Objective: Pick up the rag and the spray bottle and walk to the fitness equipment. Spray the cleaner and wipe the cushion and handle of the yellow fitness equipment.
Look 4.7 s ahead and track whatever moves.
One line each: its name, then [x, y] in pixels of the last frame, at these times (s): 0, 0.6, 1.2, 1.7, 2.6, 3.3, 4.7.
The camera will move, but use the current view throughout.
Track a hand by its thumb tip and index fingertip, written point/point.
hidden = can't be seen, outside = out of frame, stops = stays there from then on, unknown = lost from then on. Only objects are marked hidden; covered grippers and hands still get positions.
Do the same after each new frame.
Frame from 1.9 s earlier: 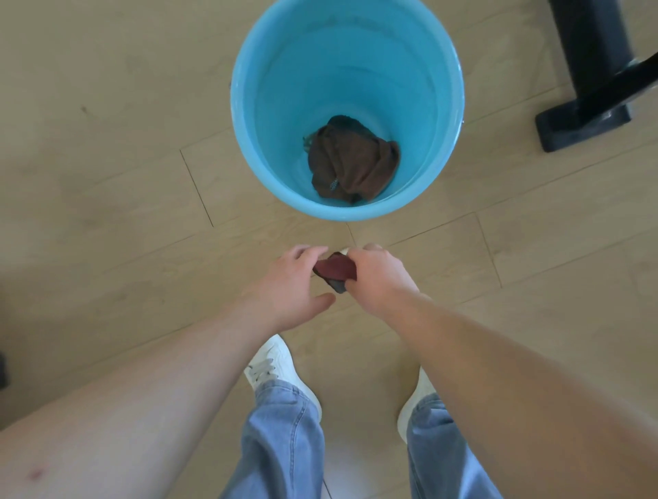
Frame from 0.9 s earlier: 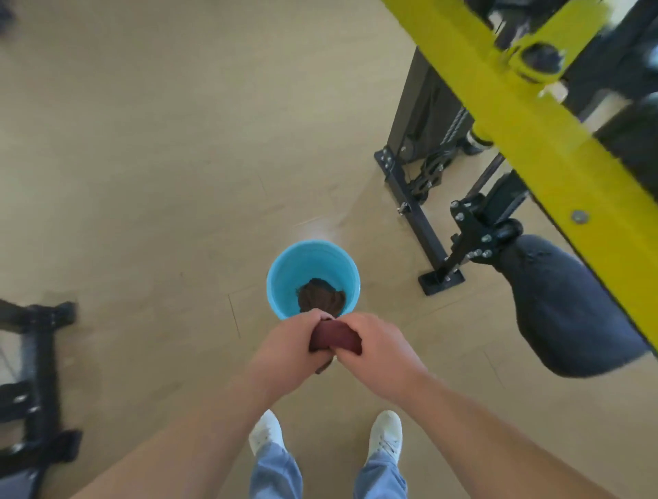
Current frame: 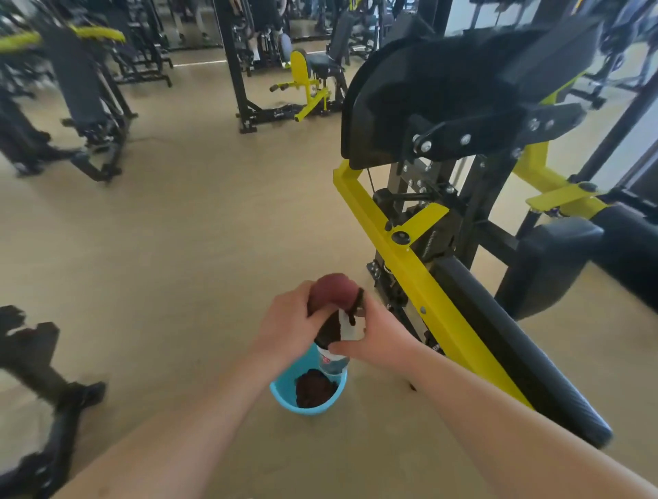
maroon and black rag: [333, 303] [381, 308] [476, 376] outside outside outside [648, 272]
white spray bottle with teal label: [337, 345] [395, 374] outside outside outside outside outside
left hand: [334, 300]/[328, 292] [378, 293]/[387, 290] [488, 339]/[486, 332] outside outside outside/[649, 257] [651, 271]/[633, 246]
right hand: [329, 346]/[340, 289] [363, 354]/[383, 303] [543, 428]/[537, 445] outside outside outside outside

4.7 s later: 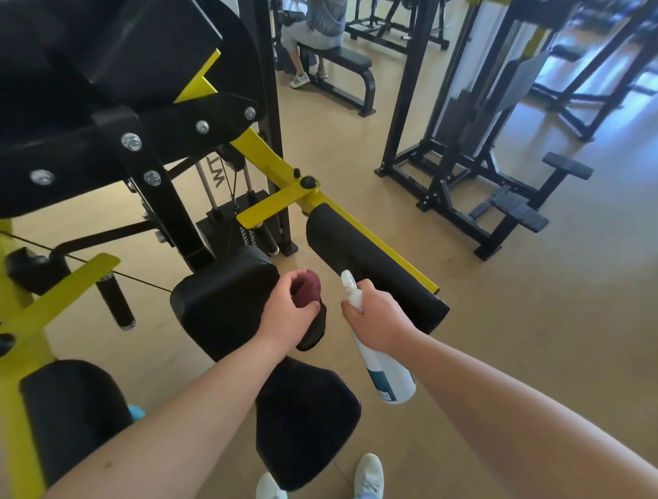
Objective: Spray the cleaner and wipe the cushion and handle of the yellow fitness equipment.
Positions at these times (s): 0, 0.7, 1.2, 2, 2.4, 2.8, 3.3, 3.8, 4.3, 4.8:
maroon and black rag: [308, 306] [338, 307] [375, 324] [433, 303] [401, 276] [340, 232] [331, 219] [429, 282] [385, 261] [331, 223]
white spray bottle with teal label: [378, 348] [404, 378] [445, 417] [488, 346] [485, 322] [442, 272] [414, 246] [458, 262] [441, 254] [419, 249]
left hand: [318, 299]/[305, 270] [349, 303]/[340, 274] [381, 310]/[379, 288] [437, 329]/[446, 303] [413, 281]/[409, 269] [352, 229]/[350, 217] [342, 215]/[342, 217] [437, 290]/[439, 290] [400, 257]/[383, 242] [338, 212]/[318, 199]
right hand: [343, 299]/[353, 289] [375, 321]/[384, 320] [422, 352]/[428, 357] [464, 289]/[467, 278] [448, 277]/[446, 264] [404, 240]/[400, 223] [375, 220]/[368, 202] [416, 243]/[398, 227] [397, 234]/[383, 218] [376, 226]/[365, 211]

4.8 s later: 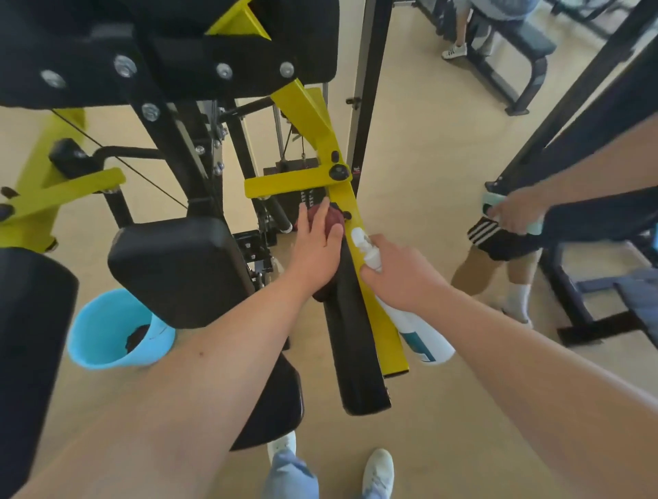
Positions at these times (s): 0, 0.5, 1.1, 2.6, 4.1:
maroon and black rag: [326, 231] [347, 306] [345, 327] [315, 250] [319, 282]
white spray bottle with teal label: [406, 313] [425, 338] [413, 389] [388, 349] [351, 383]
left hand: [336, 222]/[326, 197] [355, 308]/[349, 274] [347, 328]/[334, 291] [324, 252]/[316, 219] [325, 282]/[312, 253]
right hand: [366, 260]/[367, 235] [375, 293]/[373, 263] [364, 321]/[378, 287] [367, 313]/[380, 284] [336, 318]/[347, 292]

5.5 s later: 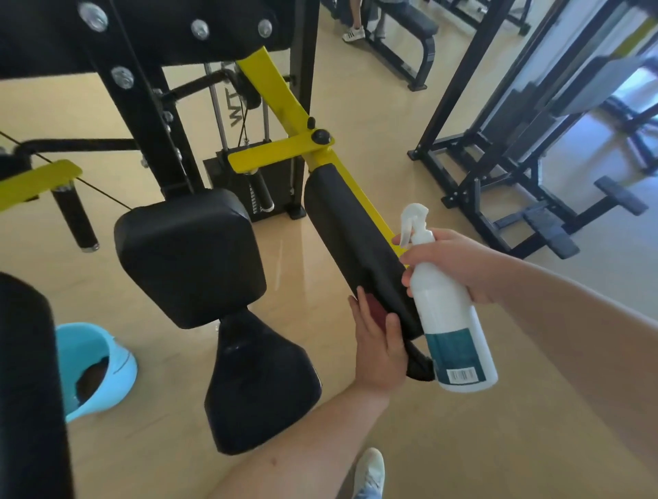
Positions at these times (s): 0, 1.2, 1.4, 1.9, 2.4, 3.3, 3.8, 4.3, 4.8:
maroon and black rag: [386, 321] [374, 309] [367, 304] [289, 327] [133, 309] [79, 409] outside outside outside
white spray bottle with teal label: [445, 309] [464, 313] [452, 316] [393, 337] [245, 318] [208, 330] [190, 381] [218, 400] [214, 377]
left hand: [393, 306]/[358, 283] [354, 267]/[357, 269] [337, 266]/[343, 272] [239, 302]/[261, 299] [46, 286]/[87, 274] outside outside outside outside
right hand: [400, 261]/[394, 247] [413, 268]/[405, 250] [399, 273]/[389, 252] [333, 307]/[320, 287] [159, 292]/[146, 257] [125, 366]/[88, 342] [90, 432]/[42, 434] [119, 471]/[85, 462] [123, 437]/[103, 416]

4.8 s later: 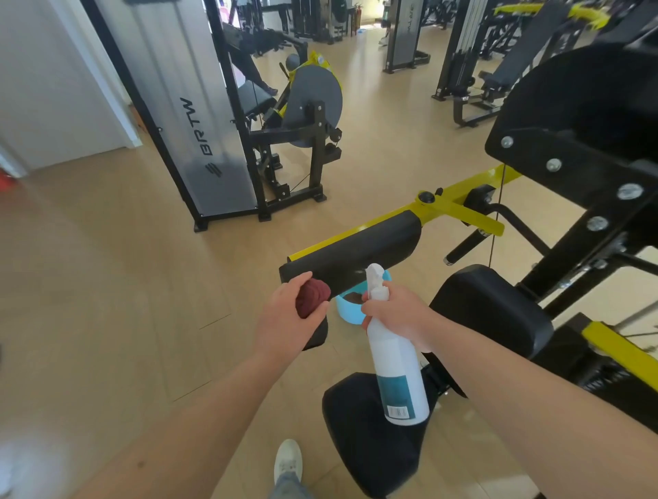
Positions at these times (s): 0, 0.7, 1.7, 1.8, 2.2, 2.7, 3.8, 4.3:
maroon and black rag: [313, 307] [320, 307] [330, 268] [337, 264] [392, 237] [409, 232] [318, 270] [394, 227]
white spray bottle with teal label: [394, 353] [403, 348] [404, 334] [407, 330] [407, 312] [406, 314] [385, 329] [430, 326]
left hand: [325, 300]/[308, 271] [332, 305]/[315, 273] [339, 287]/[333, 235] [347, 282]/[341, 230] [390, 259]/[389, 210] [409, 246]/[417, 209] [309, 299]/[337, 257] [396, 259]/[415, 229]
right hand: [358, 309]/[366, 297] [381, 300]/[388, 295] [380, 289]/[388, 283] [384, 283]/[391, 279] [399, 270]/[407, 260] [404, 275]/[411, 259] [370, 283]/[373, 265] [420, 276]/[422, 259]

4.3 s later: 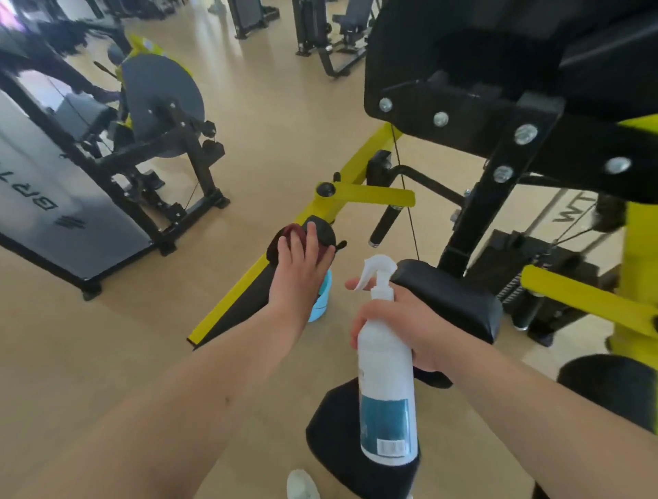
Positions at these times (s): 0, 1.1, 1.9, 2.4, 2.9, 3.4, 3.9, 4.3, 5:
maroon and black rag: [304, 243] [250, 326] [319, 337] [352, 320] [349, 333] [341, 354] [346, 361] [370, 367] [415, 313]
white spray bottle with teal label: [386, 368] [352, 401] [406, 430] [395, 422] [384, 444] [383, 474] [396, 498] outside outside
left hand: [321, 278]/[328, 237] [248, 367]/[281, 324] [313, 333]/[321, 316] [344, 316]/[357, 296] [350, 324]/[355, 309] [342, 345]/[346, 328] [348, 355]/[353, 332] [373, 375]/[383, 342] [413, 337]/[436, 284]
right hand: [353, 311]/[347, 285] [312, 350]/[310, 328] [363, 377]/[355, 341] [386, 358]/[394, 327] [404, 375]/[422, 373] [377, 406]/[401, 386] [398, 421]/[415, 422] [429, 424]/[450, 430] [423, 411]/[439, 429]

